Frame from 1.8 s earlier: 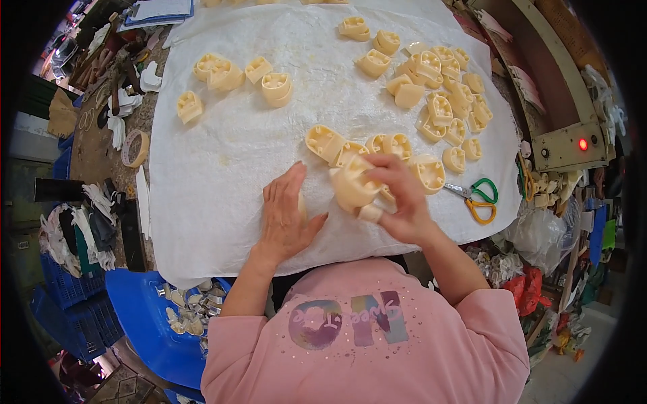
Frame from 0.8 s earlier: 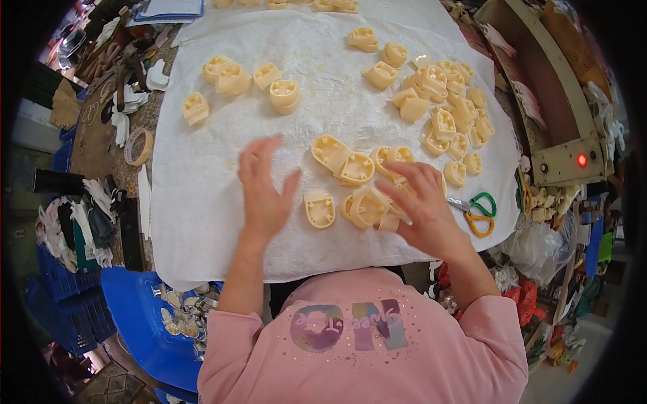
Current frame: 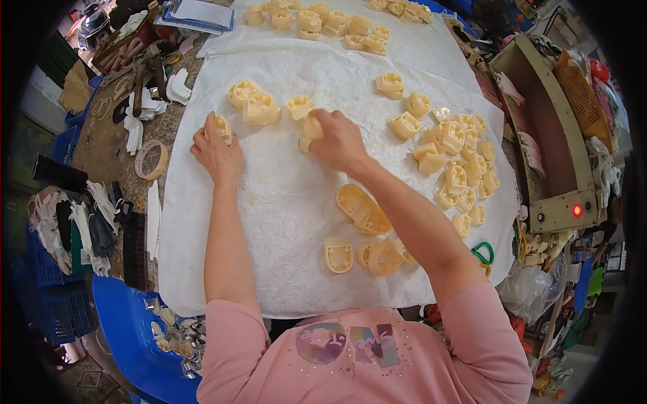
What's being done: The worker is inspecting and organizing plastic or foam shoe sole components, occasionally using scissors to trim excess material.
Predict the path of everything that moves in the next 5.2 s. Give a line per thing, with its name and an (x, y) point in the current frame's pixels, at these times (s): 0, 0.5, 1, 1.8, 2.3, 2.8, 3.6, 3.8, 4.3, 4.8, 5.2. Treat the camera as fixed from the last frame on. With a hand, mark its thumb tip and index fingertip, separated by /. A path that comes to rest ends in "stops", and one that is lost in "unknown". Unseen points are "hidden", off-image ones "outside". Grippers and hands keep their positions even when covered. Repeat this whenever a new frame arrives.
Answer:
cream plastic heel piece: (221, 129) (186, 135) (328, 220) hidden hidden hidden (313, 224) stops
stack of cream heel pieces: (314, 127) (387, 144) (403, 181) (400, 224) (427, 207) (411, 213) stops
cream plastic heel piece: (299, 106) (358, 126) (376, 165) (374, 211) (317, 215) stops
cream plastic heel piece: (353, 200) (353, 200) (353, 200) (353, 200) (353, 200) (354, 199) (384, 221) (390, 218) (382, 218) stops
left hand: (231, 137)/(211, 113) (193, 132)/(176, 125) (322, 242)/(325, 200) (350, 237)/(366, 186) (308, 240)/(320, 188) (338, 225)/(363, 192) (369, 232)/(398, 201) (368, 226)/(395, 201) (291, 160)/(292, 122) (261, 128)/(254, 97) (227, 123)/(232, 93)
right hand: (313, 143)/(311, 112) (383, 161)/(384, 119) (395, 206)/(396, 163) (394, 248)/(394, 212) (433, 223)/(426, 190) (423, 231)/(405, 205) (417, 230)/(411, 199) (418, 228)/(410, 200) (425, 221)/(412, 188) (320, 130)/(299, 97) (270, 128)/(247, 99)

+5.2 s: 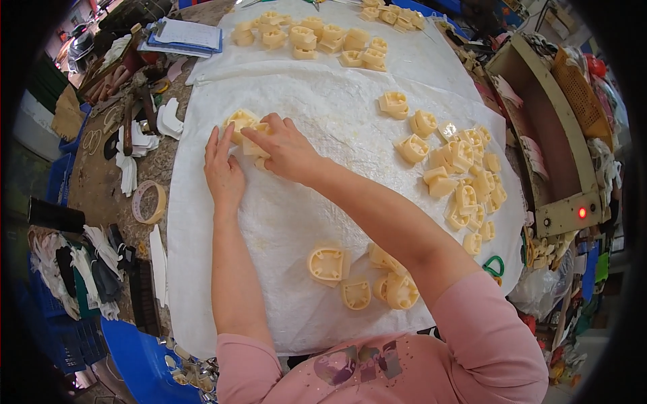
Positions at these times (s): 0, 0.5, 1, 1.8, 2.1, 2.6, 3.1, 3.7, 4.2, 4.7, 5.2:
stack of cream heel pieces: (257, 140) (320, 107) (392, 196) (401, 210) stops
stack of cream heel pieces: (240, 124) (242, 126) (226, 120) (364, 219) (362, 225) stops
cream plastic heel piece: (442, 187) (442, 187) (442, 187) (442, 187) (442, 187) (435, 185) (465, 170) (453, 178) (448, 185) (393, 231) (347, 241)
cream plastic heel piece: (434, 177) (434, 177) (434, 177) (434, 177) (434, 177) (428, 174) (456, 176) (446, 191) (441, 198) (411, 249) (394, 263)
left hand: (226, 158)/(229, 125) (238, 153)/(230, 125) (230, 126)/(221, 110) (344, 232)/(368, 188) (332, 241)/(361, 202) (325, 218)/(334, 178) (318, 234)/(326, 200) (345, 233)/(350, 207) (354, 234)/(346, 202) (402, 249)/(395, 200) (362, 256)/(365, 228)
right hand: (273, 162)/(245, 132) (311, 123)/(319, 87) (400, 206)/(377, 176) (406, 219)/(383, 194) (397, 233)/(372, 201) (450, 190)/(440, 159) (467, 187)/(470, 164) (455, 199)/(463, 172) (454, 204)/(463, 177) (415, 245)/(412, 227) (417, 263)/(411, 263)

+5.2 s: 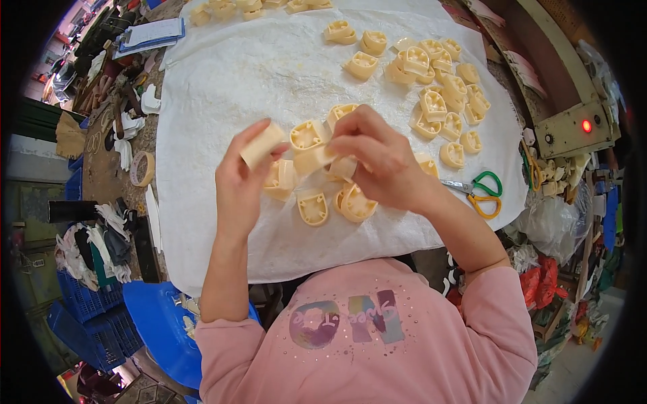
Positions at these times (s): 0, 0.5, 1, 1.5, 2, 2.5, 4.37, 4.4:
cream plastic heel piece: (262, 144) (318, 205) stops
cream plastic heel piece: (314, 160) (305, 114) (345, 119) stops
stack of cream heel pieces: (361, 66) (361, 66) (361, 66) (354, 69) (364, 46) (260, 142) (264, 146) (264, 146)
stack of cream heel pieces: (374, 43) (374, 43) (374, 43) (374, 43) (374, 43) (374, 43) (260, 132) (260, 132)
left hand: (275, 154)/(282, 132) (318, 237)/(317, 189) (252, 184)/(241, 158) (231, 143)/(222, 128) (236, 143)/(229, 129) (236, 142)/(232, 128) unknown
right hand: (352, 161)/(330, 156) (321, 129)/(316, 123) (342, 128)/(324, 108) (358, 79)/(344, 55) (369, 50)/(357, 40) (268, 144)/(251, 138) (279, 134)/(239, 116) (275, 139)/(236, 127)

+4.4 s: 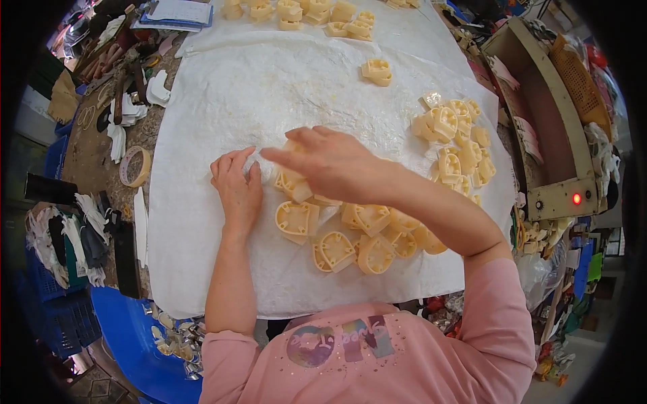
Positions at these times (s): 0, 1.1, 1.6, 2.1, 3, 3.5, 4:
stack of cream heel pieces: (377, 72) (370, 74) (385, 66) (397, 94) (405, 210) stops
cream plastic heel piece: (475, 205) (475, 205) (475, 205) (475, 205) (475, 205) (463, 198) (451, 208)
right hand: (304, 177)/(266, 155) (372, 87)/(360, 56) (383, 74)/(382, 50) (395, 111)/(399, 73) (435, 219)/(435, 191) (467, 210)/(465, 188) (450, 219)/(454, 198)

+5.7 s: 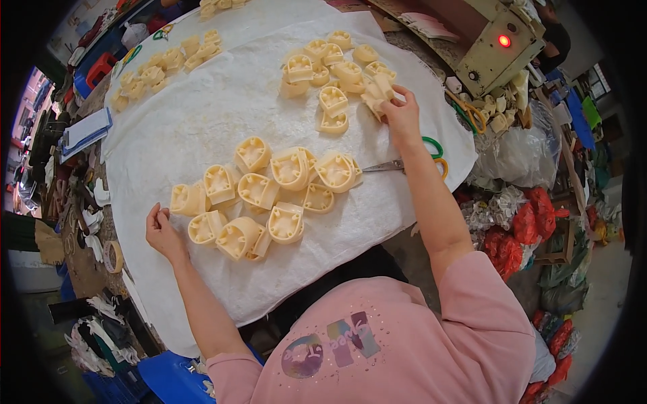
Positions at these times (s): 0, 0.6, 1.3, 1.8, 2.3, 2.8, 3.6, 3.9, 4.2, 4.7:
cream plastic heel piece: (376, 98) (377, 119) (293, 216) (333, 152) (279, 120) (279, 128) stops
cream plastic heel piece: (374, 107) (370, 134) (301, 229) (328, 167) (285, 130) (290, 133) stops
stack of cream heel pieces: (333, 100) (333, 100) (333, 100) (333, 100) (333, 100) (333, 100) (333, 100) (330, 103) (332, 99) (331, 121)
left hand: (159, 213)/(158, 204) (133, 220)/(132, 209) (292, 229)/(296, 222) (248, 266)/(248, 262) (251, 297)/(250, 299) (254, 291)/(252, 291) (254, 329)/(252, 338) (232, 338)/(233, 345) (218, 331)/(226, 342) (229, 338)/(235, 350)
right hand: (379, 101)/(390, 87) (382, 146)/(395, 100) (318, 230)/(319, 184) (345, 175)/(356, 118) (302, 129)/(277, 98) (312, 128)/(283, 124) (359, 114)/(347, 94) (339, 116)/(331, 94) (336, 110)/(339, 94) (344, 134)/(327, 114)

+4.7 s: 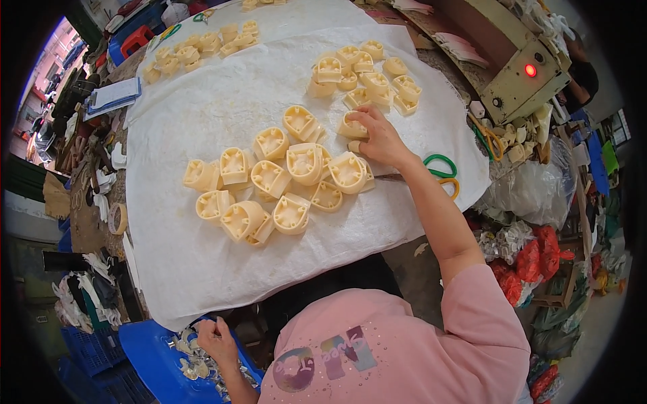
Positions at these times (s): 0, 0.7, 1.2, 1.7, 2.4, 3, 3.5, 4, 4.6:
stack of cream heel pieces: (353, 125) (321, 119) (241, 169) (258, 175) stops
stack of cream heel pieces: (406, 96) (406, 96) (406, 96) (406, 96) (404, 99) (438, 96) (405, 79) (408, 78) (436, 83)
left hand: (215, 320)/(218, 332) (228, 310)/(228, 317) (219, 311)/(221, 311) (204, 293)/(207, 292) (208, 273)/(202, 265) (211, 274)/(207, 269) stops
right hand: (364, 141)/(350, 118) (322, 137)/(323, 102) (268, 182)/(238, 168) (291, 167)/(259, 135) (405, 113)/(408, 91) (435, 103)/(442, 95) (404, 98)/(406, 74) (409, 95)/(415, 72) (427, 90)/(441, 80)

